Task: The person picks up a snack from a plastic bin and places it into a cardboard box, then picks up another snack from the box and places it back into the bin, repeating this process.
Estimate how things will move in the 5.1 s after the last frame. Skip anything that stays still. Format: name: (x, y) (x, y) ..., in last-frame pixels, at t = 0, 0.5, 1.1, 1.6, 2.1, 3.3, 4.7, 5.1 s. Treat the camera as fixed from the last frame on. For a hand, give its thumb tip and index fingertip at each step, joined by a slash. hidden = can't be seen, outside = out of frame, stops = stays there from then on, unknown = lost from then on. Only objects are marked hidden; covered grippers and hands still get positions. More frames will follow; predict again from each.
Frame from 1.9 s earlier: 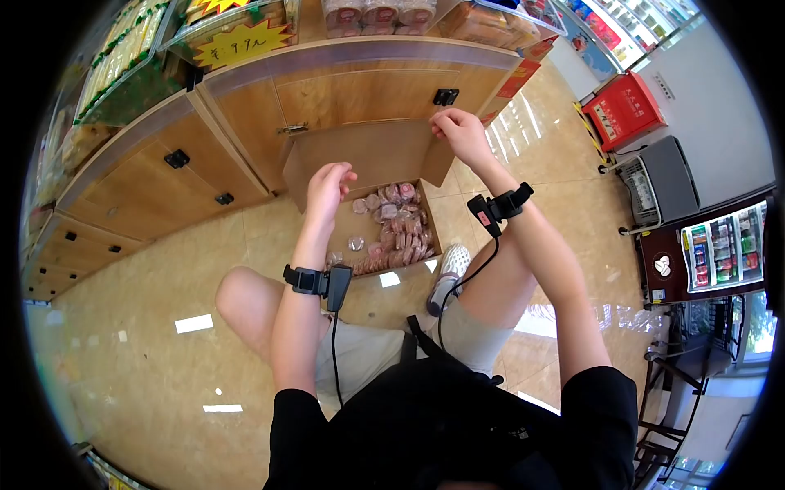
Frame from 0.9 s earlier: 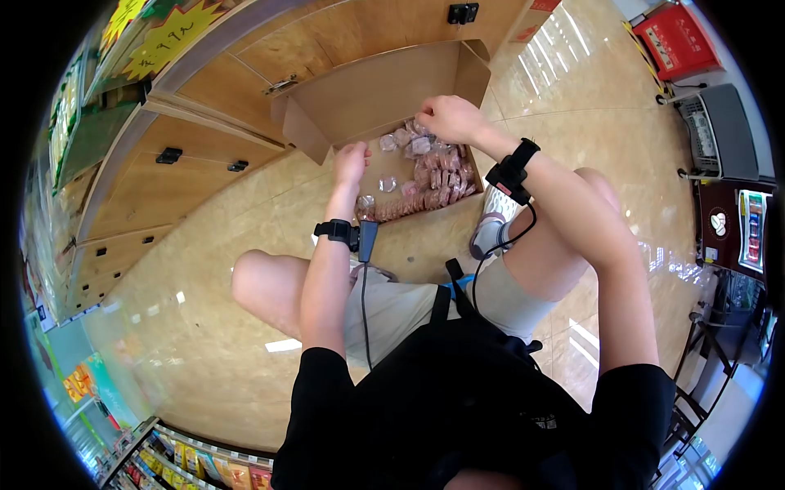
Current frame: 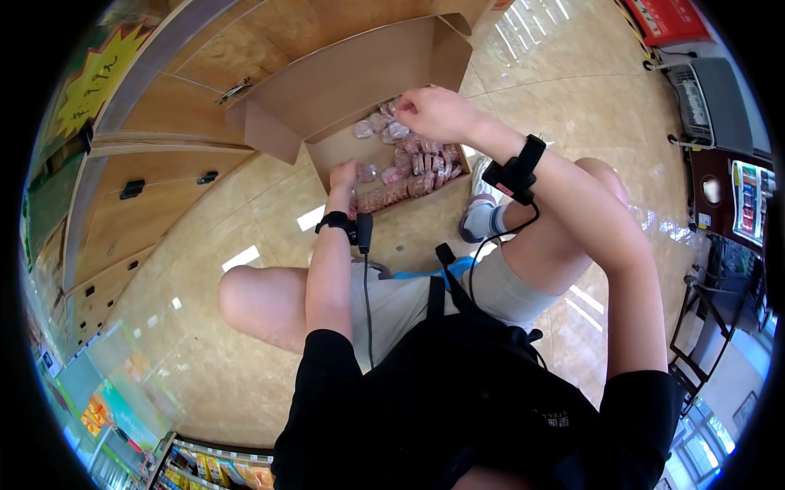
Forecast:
round pink snack in clear wrapper: (368, 173) (368, 173) (374, 175) (375, 176) (373, 158) (352, 105) (336, 123) (337, 113)
left hand: (355, 159)/(355, 168) (366, 161)/(367, 166) (370, 166)/(369, 170) (373, 169)/(372, 173) (367, 155)/(368, 157) (335, 113)/(333, 103) (315, 123)/(327, 115) (303, 125)/(320, 117)
right hand: (401, 116)/(407, 110) (410, 121)/(416, 117) (415, 124)/(420, 117) (411, 124)/(419, 118) (408, 122)/(414, 118) (396, 101)/(394, 97) (365, 116)/(344, 102) (365, 111)/(356, 90)

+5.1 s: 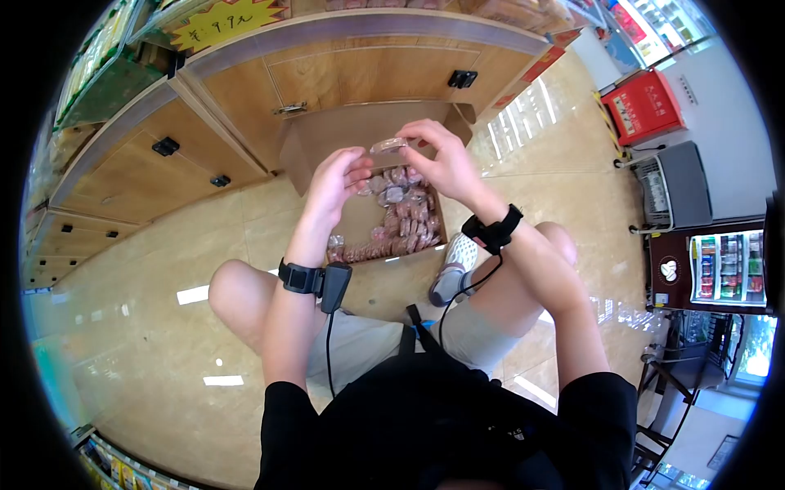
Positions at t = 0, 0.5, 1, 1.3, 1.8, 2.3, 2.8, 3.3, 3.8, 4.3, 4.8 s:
round pink snack in clear wrapper: (389, 146) (428, 116) (444, 90) (450, 64) (460, 9) outside outside outside outside outside outside
left hand: (353, 151)/(363, 151) (340, 146)/(350, 145) (331, 141)/(341, 138) (321, 139)/(331, 137) (310, 136)/(322, 132) (307, 134)/(318, 132) (304, 132)/(317, 129) (296, 129)/(310, 127) stops
right hand: (406, 151)/(403, 136) (440, 123)/(440, 110) (459, 95)/(459, 81) (462, 69)/(462, 52) (470, 11)/outside outside outside outside outside outside outside

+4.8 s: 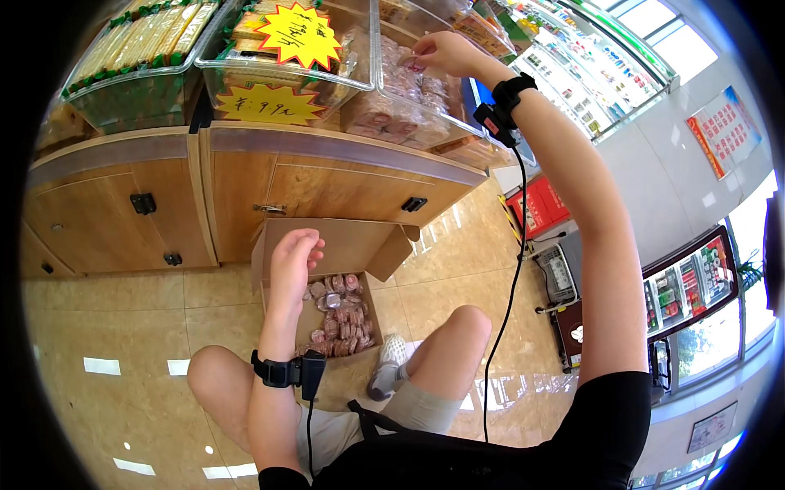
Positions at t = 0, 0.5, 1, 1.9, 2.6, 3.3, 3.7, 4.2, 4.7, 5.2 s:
round pink snack in clear wrapper: (413, 60) (405, 62) (402, 65) (432, 81) (432, 81) (432, 81) (432, 81) (432, 81) hidden hidden
left hand: (312, 236)/(318, 234) (313, 235)/(319, 234) (316, 237)/(322, 237) (325, 247)/(328, 246) (329, 257)/(333, 256) (334, 262)/(334, 261) (335, 263)/(335, 263) (334, 268)/(333, 267) (333, 268)/(333, 269) (334, 273)/(333, 274)
right hand: (419, 60)/(418, 51) (410, 71)/(403, 62) (411, 69)/(399, 63) (443, 70)/(435, 57) (462, 95)/(457, 83) (483, 112)/(477, 109) (483, 129)/(474, 126) (470, 163)/(461, 163) (442, 200)/(435, 198) (423, 219)/(416, 220)

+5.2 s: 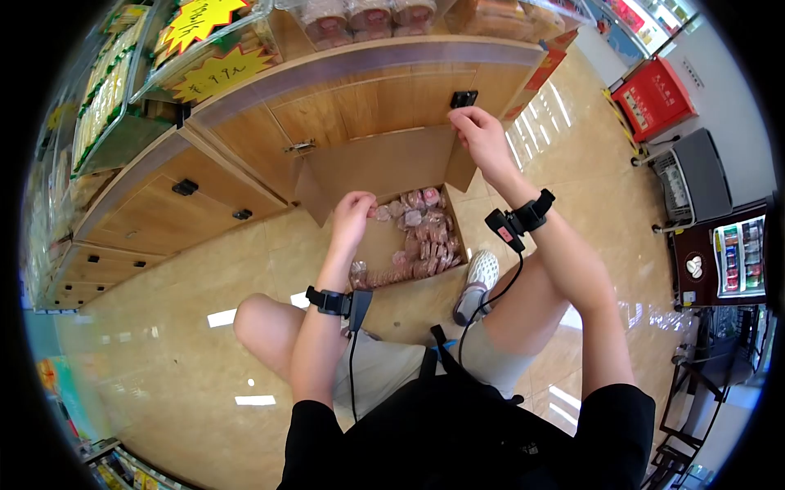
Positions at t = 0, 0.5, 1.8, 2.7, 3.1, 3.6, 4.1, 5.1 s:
round pink snack in clear wrapper: (383, 213) (383, 213) (383, 213) (384, 212) (383, 213) (381, 214) (382, 214) (397, 196)
left hand: (371, 196)/(374, 197) (370, 214)/(371, 216) (372, 242)/(366, 245) (382, 210)/(380, 216) (380, 208)/(381, 213) (384, 210)/(382, 213) (380, 210)/(381, 213) (382, 193)/(389, 194)
right hand: (456, 116)/(450, 119) (425, 139)/(424, 140) (434, 153)/(433, 156) (444, 147)/(445, 153) (445, 146)/(446, 153) (445, 147)/(445, 154) (442, 146)/(440, 148) (430, 155)/(428, 157)

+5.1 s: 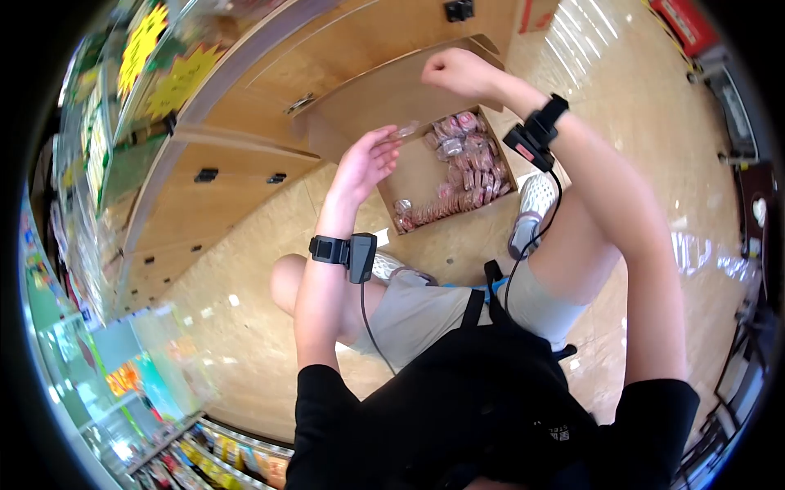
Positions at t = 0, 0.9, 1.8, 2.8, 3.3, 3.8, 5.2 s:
round pink snack in clear wrapper: (406, 130) (312, 147) (315, 102) (170, 32) hidden hidden outside
left hand: (383, 131)/(397, 129) (352, 127)/(374, 117) (336, 117)/(346, 115) (275, 127)/(285, 122) (267, 128)/(276, 126) (258, 128)/(268, 120) (255, 123)/(265, 113)
right hand: (427, 78)/(429, 80) (399, 114)/(388, 102) (384, 65)/(381, 54) outside unknown

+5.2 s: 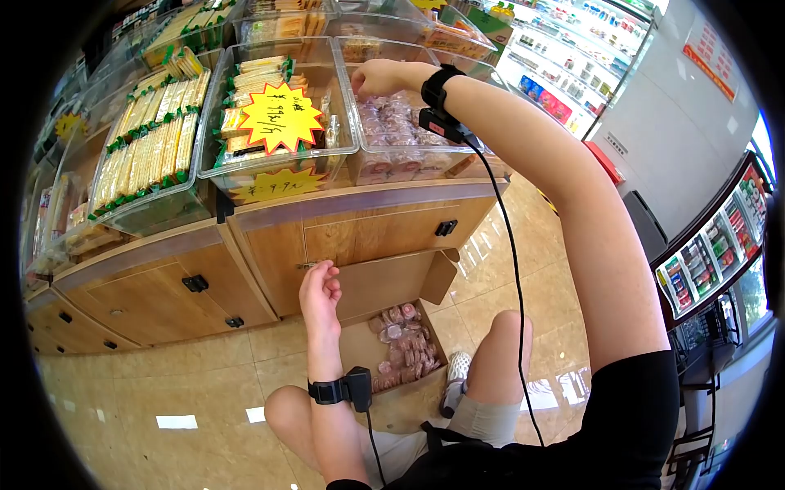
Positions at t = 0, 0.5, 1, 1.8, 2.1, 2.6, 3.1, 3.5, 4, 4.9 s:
left hand: (322, 267)/(330, 263) (325, 266)/(332, 264) (342, 275)/(348, 274) (358, 289)/(360, 290) (353, 294)/(357, 296) (357, 292)/(359, 293) (361, 296)/(363, 297) (364, 297)/(366, 298) (366, 305)/(366, 306) (357, 330)/(355, 335)
right hand: (360, 101)/(358, 94) (359, 96)/(355, 91) (392, 82)/(393, 79) (426, 94)/(426, 101) (455, 111)/(450, 130) (476, 169)/(476, 189) (476, 203)/(476, 219) (466, 227)/(468, 242) (447, 250)/(447, 259) (433, 257)/(432, 267)

